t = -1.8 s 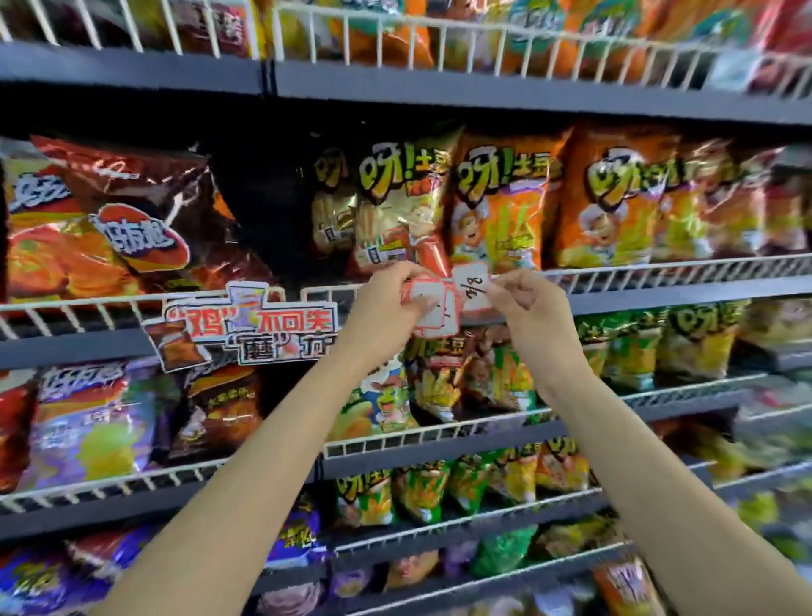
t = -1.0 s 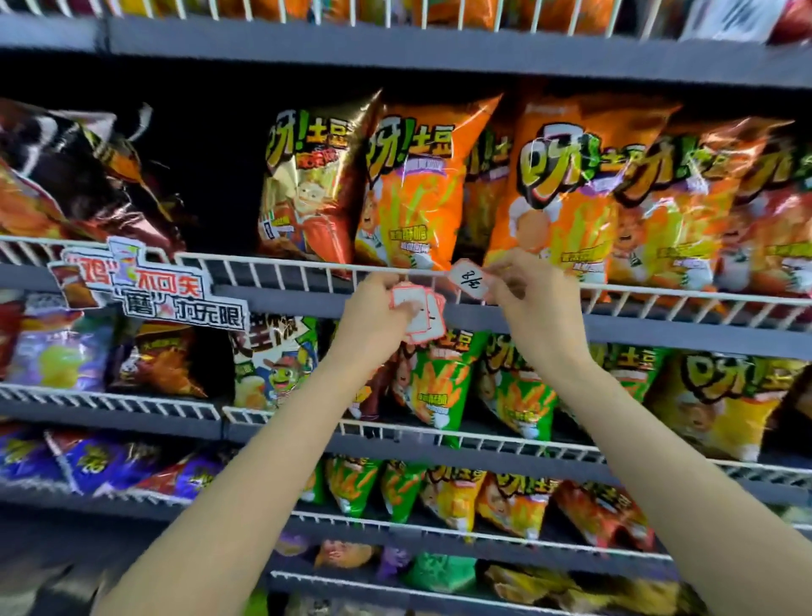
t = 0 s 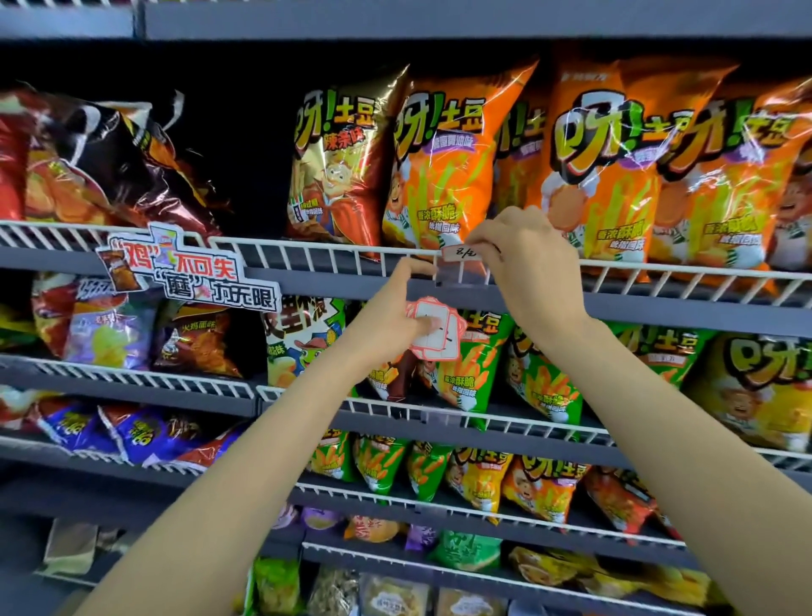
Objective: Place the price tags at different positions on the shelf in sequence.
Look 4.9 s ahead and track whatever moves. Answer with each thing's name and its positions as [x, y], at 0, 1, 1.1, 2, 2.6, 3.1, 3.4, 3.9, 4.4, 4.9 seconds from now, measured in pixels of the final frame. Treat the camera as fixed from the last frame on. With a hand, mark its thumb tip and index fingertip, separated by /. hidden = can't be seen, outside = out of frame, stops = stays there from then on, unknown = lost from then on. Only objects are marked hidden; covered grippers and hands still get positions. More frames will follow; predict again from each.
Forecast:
stack of red-bordered price tags: [435, 329] [432, 327] [432, 327] [505, 311] outside outside outside outside outside outside
price tag marked 8: [463, 254] [464, 273] [464, 273] [466, 268] [466, 268] [466, 268] hidden hidden hidden hidden
left hand: [439, 320]/[440, 274] [438, 317]/[438, 266] [438, 317]/[438, 266] [506, 298]/[509, 274] outside outside outside outside outside outside
right hand: [480, 243]/[476, 242] [516, 291]/[489, 262] [512, 288]/[489, 264] [557, 278]/[533, 259] outside outside outside outside outside outside

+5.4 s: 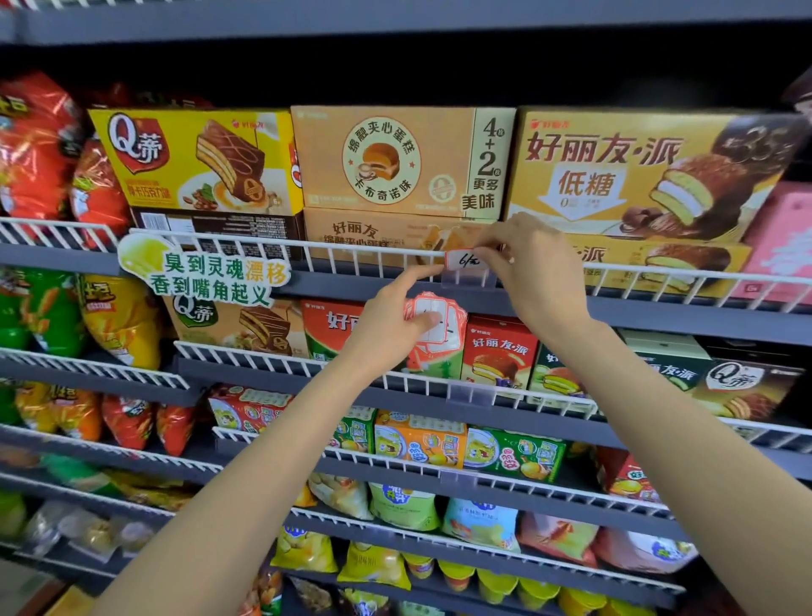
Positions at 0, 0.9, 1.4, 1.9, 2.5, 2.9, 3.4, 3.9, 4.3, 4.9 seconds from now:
stack of red-bordered price tags: [435, 324] [432, 322] [440, 310] [497, 386] [457, 412] [438, 423] [457, 427] [445, 441] stops
price tag marked 7: hidden hidden hidden hidden [487, 402] [483, 388] [482, 381] [467, 390] [469, 396] [470, 397]
left hand: [439, 311]/[442, 261] [438, 309]/[442, 254] [442, 296]/[441, 274] [499, 372]/[494, 354] [460, 399]/[457, 385] [440, 411]/[433, 385] [460, 416]/[447, 380] [447, 429]/[449, 386] stops
right hand: [478, 242]/[474, 239] [515, 305]/[491, 275] [486, 297]/[479, 268] [521, 372]/[508, 362] [485, 391]/[485, 390] [498, 385]/[493, 385] [497, 373]/[491, 368] [495, 402]/[482, 387] [514, 427]/[487, 400] [522, 423]/[490, 399]

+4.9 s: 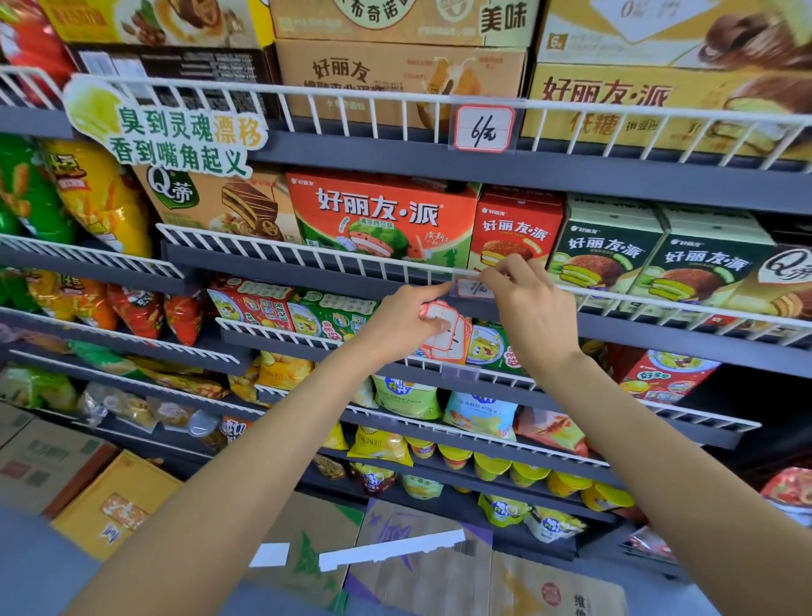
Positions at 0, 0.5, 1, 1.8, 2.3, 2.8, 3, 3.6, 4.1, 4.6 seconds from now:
stack of red-bordered price tags: [444, 331] [445, 330] [446, 323] [351, 288] outside outside outside outside outside outside
left hand: [447, 321]/[449, 278] [449, 319]/[452, 275] [452, 310]/[453, 270] [351, 274]/[350, 255] outside outside outside outside outside outside
right hand: [530, 316]/[497, 291] [534, 335]/[497, 297] [521, 336]/[495, 298] [377, 269]/[362, 263] outside outside outside outside outside outside

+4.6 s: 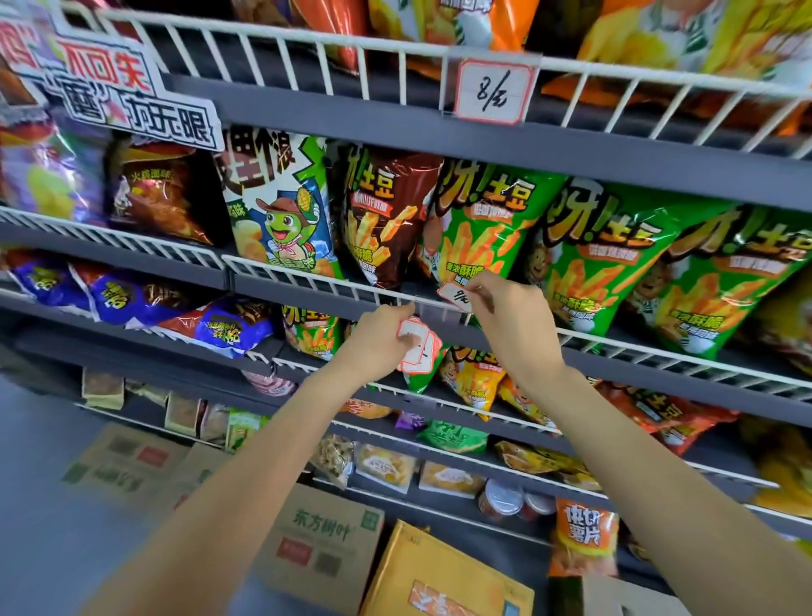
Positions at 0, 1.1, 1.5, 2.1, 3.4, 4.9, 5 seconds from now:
stack of red-bordered price tags: [417, 345] [399, 356] [399, 357] [406, 352] outside outside outside
price tag marked 9: [458, 296] [430, 308] [431, 309] [432, 312] hidden hidden hidden
left hand: [415, 333]/[413, 296] [402, 343]/[414, 303] [402, 345]/[413, 303] [407, 339]/[414, 299] outside outside outside
right hand: [472, 287]/[467, 285] [476, 342]/[451, 310] unknown

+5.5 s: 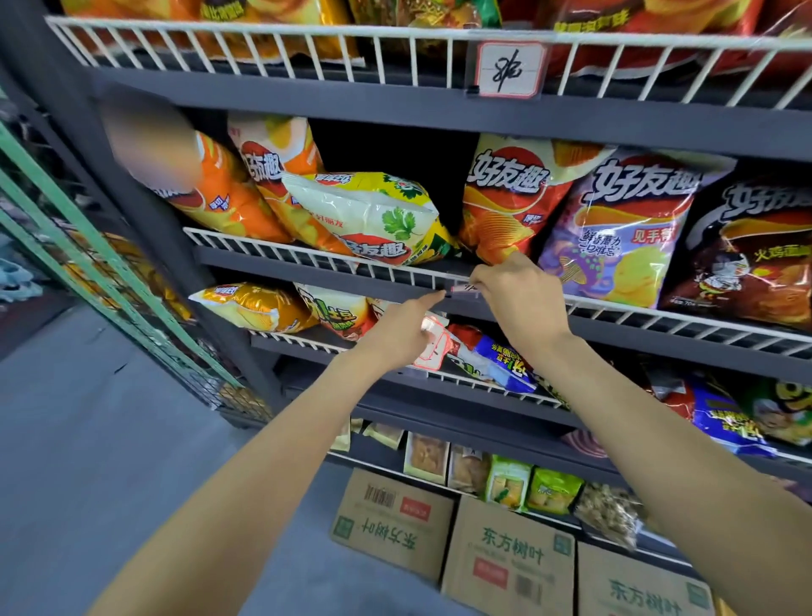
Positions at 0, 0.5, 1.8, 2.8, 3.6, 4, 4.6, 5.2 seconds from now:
stack of red-bordered price tags: [430, 342] [430, 341] [429, 325] [376, 404] [384, 388] [400, 397] [387, 407] [384, 411]
price tag marked 7: hidden hidden hidden hidden [424, 381] [421, 370] [410, 367] [407, 372]
left hand: [426, 330]/[444, 285] [431, 329]/[445, 282] [427, 313]/[431, 297] [371, 395]/[374, 392] [382, 384]/[387, 371] [396, 391]/[395, 364] [378, 400]/[393, 371] [374, 405]/[392, 371]
right hand: [499, 309]/[486, 298] [508, 318]/[482, 295] [494, 319]/[471, 279] [392, 391]/[395, 399] [432, 380]/[428, 381] [428, 372]/[425, 365] [421, 368]/[417, 359] [437, 395]/[423, 382]

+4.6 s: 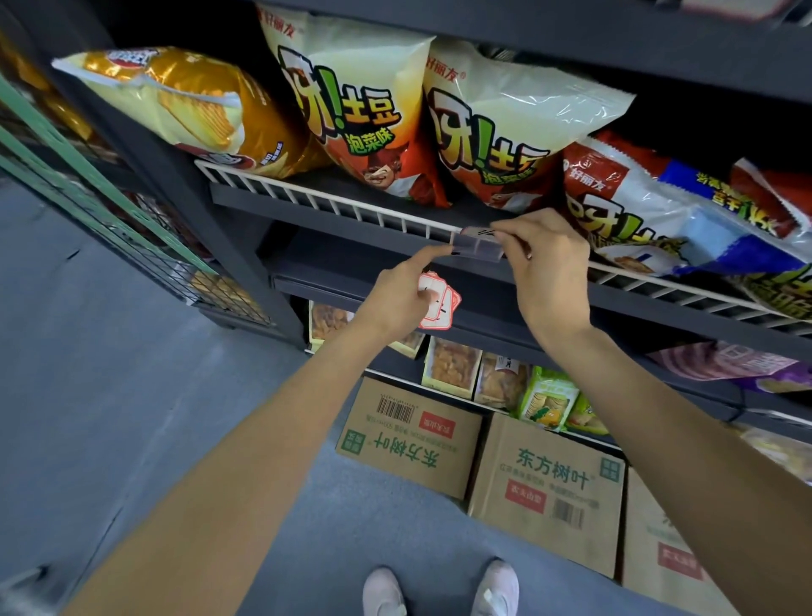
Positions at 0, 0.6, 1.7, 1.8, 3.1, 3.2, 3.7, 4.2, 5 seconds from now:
stack of red-bordered price tags: [436, 301] [431, 307] [441, 285] [453, 294] outside outside outside outside outside
price tag marked 7: [481, 236] [469, 247] [472, 243] [472, 243] [472, 243] [472, 243] hidden hidden hidden
left hand: [422, 288]/[448, 243] [416, 297]/[446, 243] [438, 274]/[440, 259] [451, 283]/[452, 271] outside outside outside outside outside
right hand: [507, 235]/[500, 219] [520, 285]/[500, 263] [473, 298]/[495, 237] [487, 280]/[486, 257] outside outside outside outside outside

